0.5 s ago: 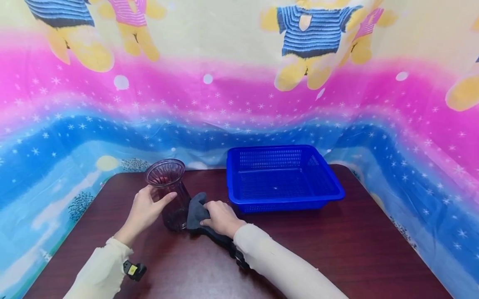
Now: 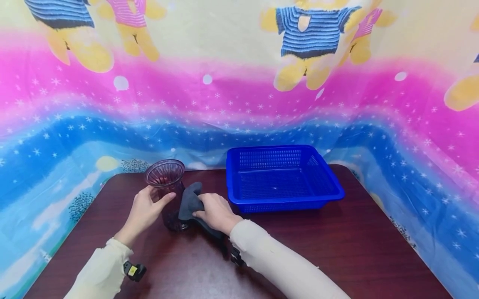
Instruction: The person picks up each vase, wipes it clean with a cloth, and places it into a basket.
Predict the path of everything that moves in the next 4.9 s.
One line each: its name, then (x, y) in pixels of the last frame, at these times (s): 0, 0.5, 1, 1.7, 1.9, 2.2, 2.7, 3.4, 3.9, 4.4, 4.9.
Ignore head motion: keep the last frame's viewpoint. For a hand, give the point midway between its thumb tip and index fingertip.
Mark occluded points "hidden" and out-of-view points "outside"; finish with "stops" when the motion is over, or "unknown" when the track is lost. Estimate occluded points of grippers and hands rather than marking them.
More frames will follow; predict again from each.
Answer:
dark gray cloth: (190, 204) (185, 194) (185, 196) (191, 207) (192, 209) (194, 213) (196, 216) (196, 215) (191, 207) (185, 195) (186, 198)
right hand: (196, 210) (191, 201) (192, 205) (197, 214) (198, 217) (200, 221) (202, 225) (201, 222) (196, 213) (192, 204) (192, 206)

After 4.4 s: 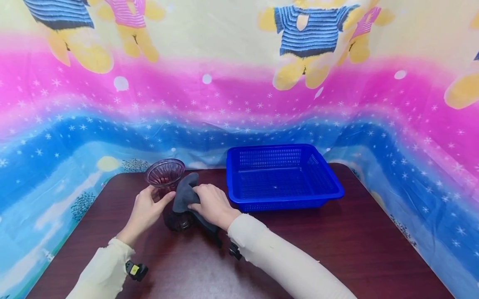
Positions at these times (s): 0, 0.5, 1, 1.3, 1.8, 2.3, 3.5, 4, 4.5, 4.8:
dark gray cloth: (185, 194) (186, 197) (190, 204) (192, 207) (195, 213) (196, 215) (189, 204) (185, 197) stops
right hand: (192, 203) (192, 205) (196, 212) (198, 215) (202, 222) (202, 224) (194, 211) (191, 203) stops

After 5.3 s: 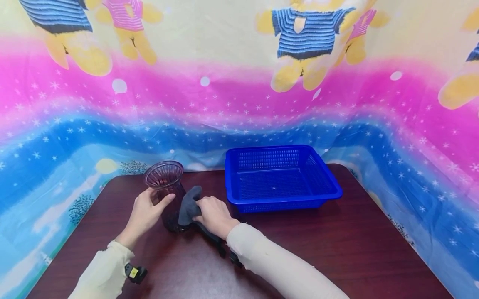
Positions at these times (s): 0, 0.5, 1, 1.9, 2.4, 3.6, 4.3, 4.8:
dark gray cloth: (189, 208) (192, 213) (193, 216) (194, 216) (190, 211) (184, 199) (188, 207) (191, 211)
right hand: (195, 216) (198, 222) (200, 225) (201, 225) (197, 219) (190, 206) (195, 214) (198, 220)

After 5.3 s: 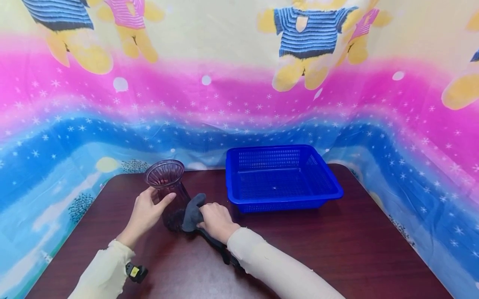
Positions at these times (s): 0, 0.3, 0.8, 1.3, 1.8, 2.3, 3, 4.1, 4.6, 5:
dark gray cloth: (193, 214) (194, 217) (194, 217) (194, 217) (191, 212) (188, 207) (184, 197) (187, 203) (191, 209) (193, 214)
right hand: (200, 223) (201, 225) (202, 225) (201, 225) (198, 221) (195, 215) (190, 205) (194, 211) (198, 217) (201, 221)

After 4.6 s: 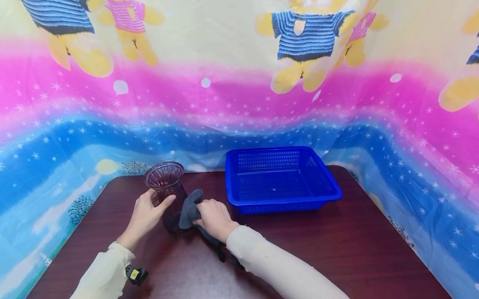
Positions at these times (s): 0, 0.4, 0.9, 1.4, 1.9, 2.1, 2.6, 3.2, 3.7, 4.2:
dark gray cloth: (190, 211) (193, 215) (195, 218) stops
right hand: (197, 218) (201, 222) (202, 226) stops

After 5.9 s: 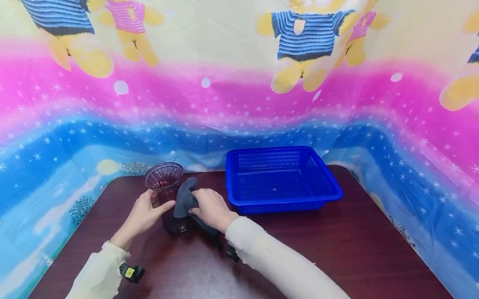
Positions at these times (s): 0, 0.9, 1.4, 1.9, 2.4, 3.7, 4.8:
dark gray cloth: (185, 199) (186, 203) (191, 212) (194, 217) (195, 219) (189, 210) (183, 197)
right hand: (191, 207) (192, 210) (197, 220) (200, 226) (201, 228) (196, 218) (190, 203)

